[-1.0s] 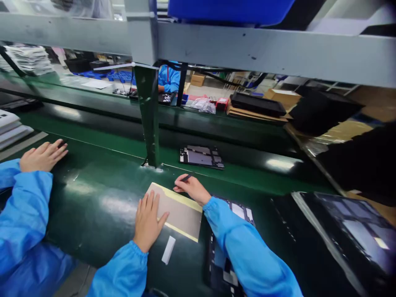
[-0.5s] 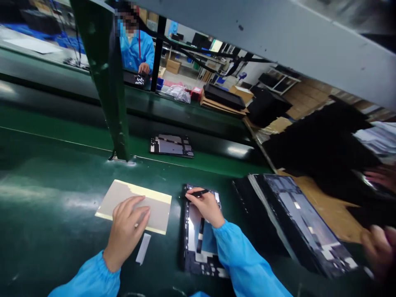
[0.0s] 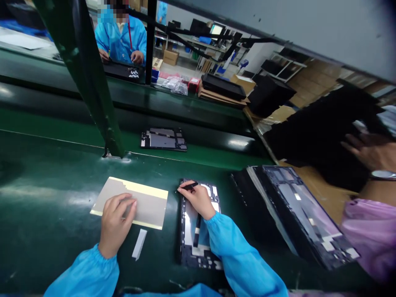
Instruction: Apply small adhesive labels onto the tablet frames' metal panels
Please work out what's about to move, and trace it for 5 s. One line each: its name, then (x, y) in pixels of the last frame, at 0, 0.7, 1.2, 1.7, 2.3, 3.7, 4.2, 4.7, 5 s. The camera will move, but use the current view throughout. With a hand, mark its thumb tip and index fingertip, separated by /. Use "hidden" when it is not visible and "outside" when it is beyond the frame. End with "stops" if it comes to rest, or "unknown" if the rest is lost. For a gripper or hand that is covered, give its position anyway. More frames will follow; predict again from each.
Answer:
black tweezers: (189, 186) (224, 251) (222, 259) (223, 270) (234, 253) (205, 213) (236, 259) (235, 261) (234, 266)
left hand: (133, 204)/(136, 202) (199, 274)/(194, 253) (194, 263)/(193, 251) (195, 262)/(194, 253) (205, 282)/(205, 269) (135, 216)/(135, 208) (206, 264)/(202, 258) (206, 265)/(202, 258) (211, 272)/(210, 269)
right hand: (179, 188)/(179, 189) (212, 262)/(210, 257) (211, 269)/(210, 266) (214, 278)/(209, 277) (224, 261)/(222, 257) (194, 221)/(194, 217) (224, 268)/(221, 264) (224, 269)/(221, 268) (223, 272)/(218, 271)

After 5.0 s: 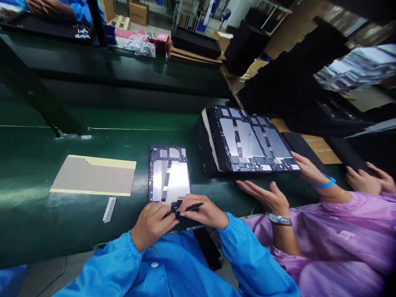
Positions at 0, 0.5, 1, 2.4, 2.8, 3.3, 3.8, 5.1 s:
black tweezers: (191, 208) (195, 187) (137, 189) (156, 208) (203, 224) (204, 219) (201, 218) (213, 220)
small white label strip: (109, 210) (109, 210) (108, 211) (117, 215) (113, 207) stops
left hand: (176, 218)/(174, 216) (176, 231)/(172, 226) (100, 210)/(105, 215) (112, 214)/(109, 214) (156, 220)/(155, 215) (173, 206)/(171, 205) (171, 206)/(171, 205) (171, 211)/(177, 208)
right hand: (181, 215)/(178, 215) (186, 190)/(188, 189) (120, 197)/(125, 192) (142, 212)/(144, 211) (190, 219)/(192, 220) (191, 212)/(192, 214) (188, 211)/(189, 213) (202, 213)/(201, 214)

